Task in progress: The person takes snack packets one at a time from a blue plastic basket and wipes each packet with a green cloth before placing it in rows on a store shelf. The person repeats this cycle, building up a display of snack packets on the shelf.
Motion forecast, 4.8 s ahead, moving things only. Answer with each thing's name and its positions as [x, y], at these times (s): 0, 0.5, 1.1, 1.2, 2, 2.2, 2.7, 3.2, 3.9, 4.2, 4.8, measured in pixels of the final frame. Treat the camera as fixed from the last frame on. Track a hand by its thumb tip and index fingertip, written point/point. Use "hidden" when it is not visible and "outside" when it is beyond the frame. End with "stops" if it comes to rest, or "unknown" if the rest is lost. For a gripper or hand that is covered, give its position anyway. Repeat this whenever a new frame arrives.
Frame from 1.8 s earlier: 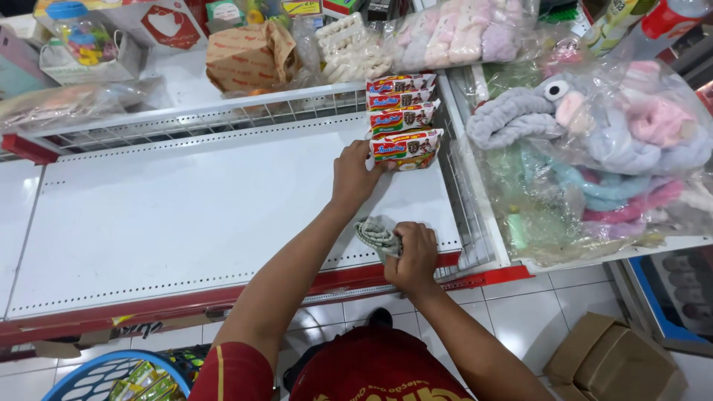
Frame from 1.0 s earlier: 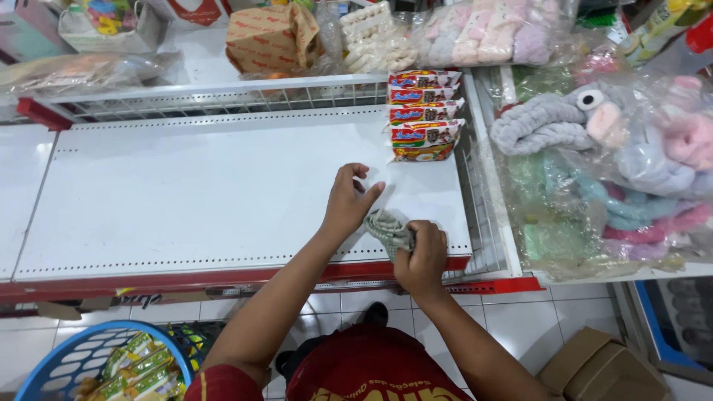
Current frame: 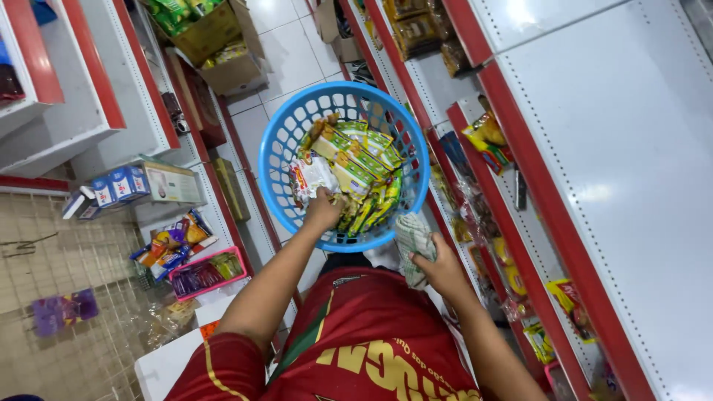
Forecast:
green checked cloth: [414, 247] [399, 239] [426, 208] [430, 207] [419, 173] [405, 203] [472, 176] [423, 180] [480, 250] [513, 309] outside
red and white Indomie packet: [315, 177] [308, 174] [377, 173] [388, 176] [416, 212] [411, 177] [405, 185] [417, 156] [482, 215] [522, 274] outside
left hand: [345, 198]/[330, 193] [319, 189]/[319, 188] [401, 236]/[402, 213] [403, 235]/[401, 221] [403, 187]/[419, 188] [389, 175]/[408, 176] [395, 163]/[420, 165] [399, 142]/[439, 162] [447, 185]/[440, 184] [519, 261]/[539, 238] outside
right hand: [412, 255]/[418, 237] [395, 247]/[400, 227] [431, 208]/[411, 203] [434, 206]/[415, 202] [441, 199]/[431, 168] [433, 222]/[416, 197] [475, 201]/[487, 174] [437, 211]/[442, 183] [496, 270]/[498, 245] [540, 348]/[545, 312] outside

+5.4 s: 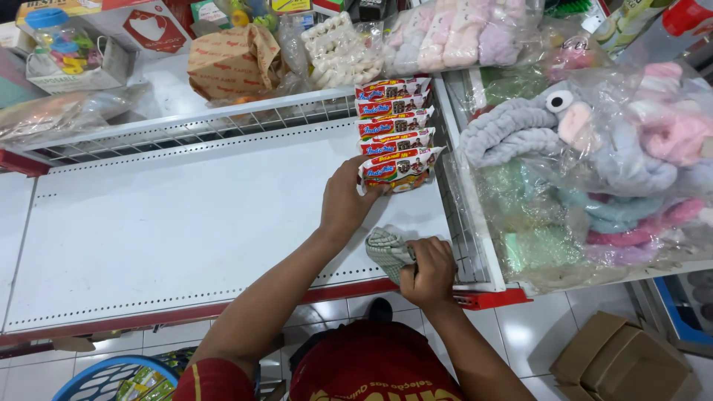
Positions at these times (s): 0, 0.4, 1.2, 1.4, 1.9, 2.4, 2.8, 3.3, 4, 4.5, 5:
green checked cloth: [389, 252] [386, 256] [210, 381] outside outside outside outside outside outside outside [329, 337]
red and white Indomie packet: outside outside outside outside outside outside outside outside outside [160, 400] [278, 314]
left hand: [387, 189]/[366, 161] [375, 204]/[343, 185] outside/[191, 384] outside outside outside outside outside outside [130, 398]/[163, 380] [266, 334]/[264, 302]
right hand: [412, 264]/[408, 246] [409, 267]/[406, 248] [213, 398]/[206, 372] outside outside outside outside outside outside outside [349, 335]/[329, 316]

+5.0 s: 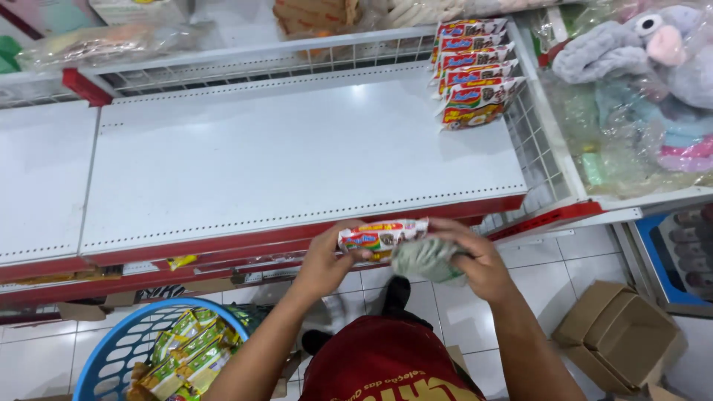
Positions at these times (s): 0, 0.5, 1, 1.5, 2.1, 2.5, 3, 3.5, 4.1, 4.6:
green checked cloth: [426, 260] [472, 209] [470, 211] [464, 210] [296, 330] [214, 353] [244, 343] [170, 343] outside [150, 326]
red and white Indomie packet: [381, 237] [472, 131] [479, 123] stops
green and yellow Mie Sedaap packet: hidden hidden hidden hidden hidden hidden hidden outside [134, 385] [145, 381]
left hand: [371, 255]/[366, 227] [464, 141]/[456, 115] [472, 129]/[460, 101] [448, 154]/[422, 139] [284, 334]/[290, 319] [186, 385]/[187, 381] [208, 375]/[195, 374] [149, 400]/[143, 388] [124, 392]/[146, 369] [133, 363]/[168, 335]
right hand: [444, 258]/[427, 241] [505, 209]/[489, 194] [500, 211]/[483, 198] [488, 215]/[477, 198] [308, 361]/[304, 319] [225, 367]/[213, 356] [247, 352]/[247, 338] [182, 357]/[175, 340] outside [167, 337]/[152, 319]

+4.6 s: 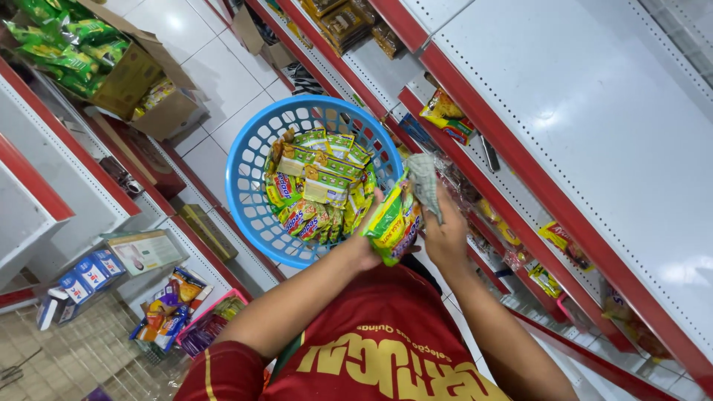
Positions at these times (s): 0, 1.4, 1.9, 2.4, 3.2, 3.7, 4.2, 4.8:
green checked cloth: [424, 185] [583, 315] outside outside outside outside [510, 271] [394, 242]
green and yellow Mie Sedaap packet: [394, 224] [563, 267] outside outside outside outside stops
left hand: [373, 189]/[411, 197] [562, 285]/[568, 254] outside outside outside outside [492, 279]/[493, 267] [355, 227]/[350, 213]
right hand: [427, 207]/[431, 181] [613, 347]/[604, 312] outside outside outside outside [526, 278]/[523, 261] [395, 244]/[398, 231]

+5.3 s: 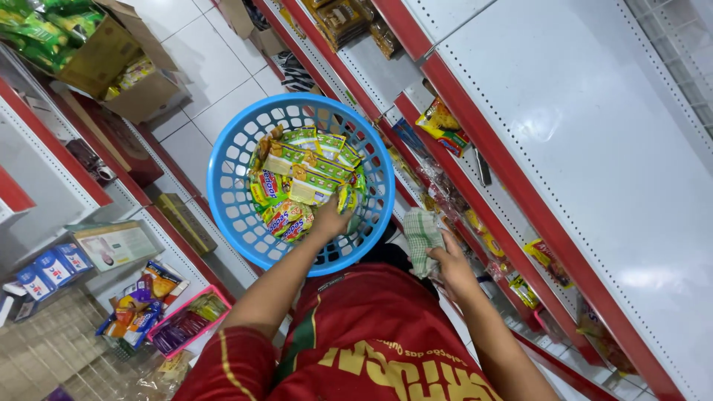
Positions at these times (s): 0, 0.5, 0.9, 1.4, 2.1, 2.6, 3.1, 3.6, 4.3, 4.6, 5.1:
green checked cloth: [422, 239] [379, 213] [434, 255] [439, 202] [532, 326] [699, 359] outside outside outside outside outside
green and yellow Mie Sedaap packet: [348, 200] [379, 238] [377, 207] [408, 224] [514, 247] [683, 293] outside outside outside outside outside
left hand: [349, 212]/[339, 196] [371, 223]/[379, 215] [358, 198]/[379, 194] [409, 189]/[441, 201] [526, 269]/[553, 222] outside outside outside outside outside outside
right hand: [428, 250]/[428, 227] [408, 233]/[390, 213] [449, 262]/[440, 253] [442, 239]/[451, 209] [563, 334]/[537, 279] outside outside outside outside outside outside

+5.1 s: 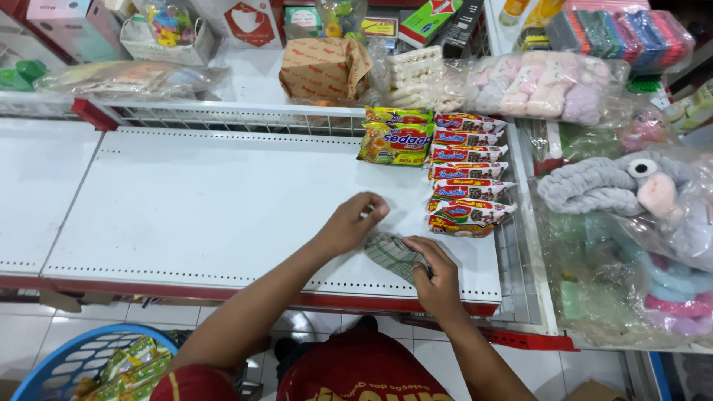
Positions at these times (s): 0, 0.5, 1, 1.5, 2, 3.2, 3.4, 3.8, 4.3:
green checked cloth: [393, 255] [302, 314] outside outside outside [61, 391] [45, 382] outside outside
left hand: [386, 212]/[381, 207] [288, 322]/[284, 293] outside outside outside outside outside/[59, 396] outside/[74, 377] outside/[34, 386]
right hand: [420, 266]/[406, 240] [314, 321]/[307, 287] outside outside outside outside/[64, 390] [66, 396]/[55, 375] outside outside

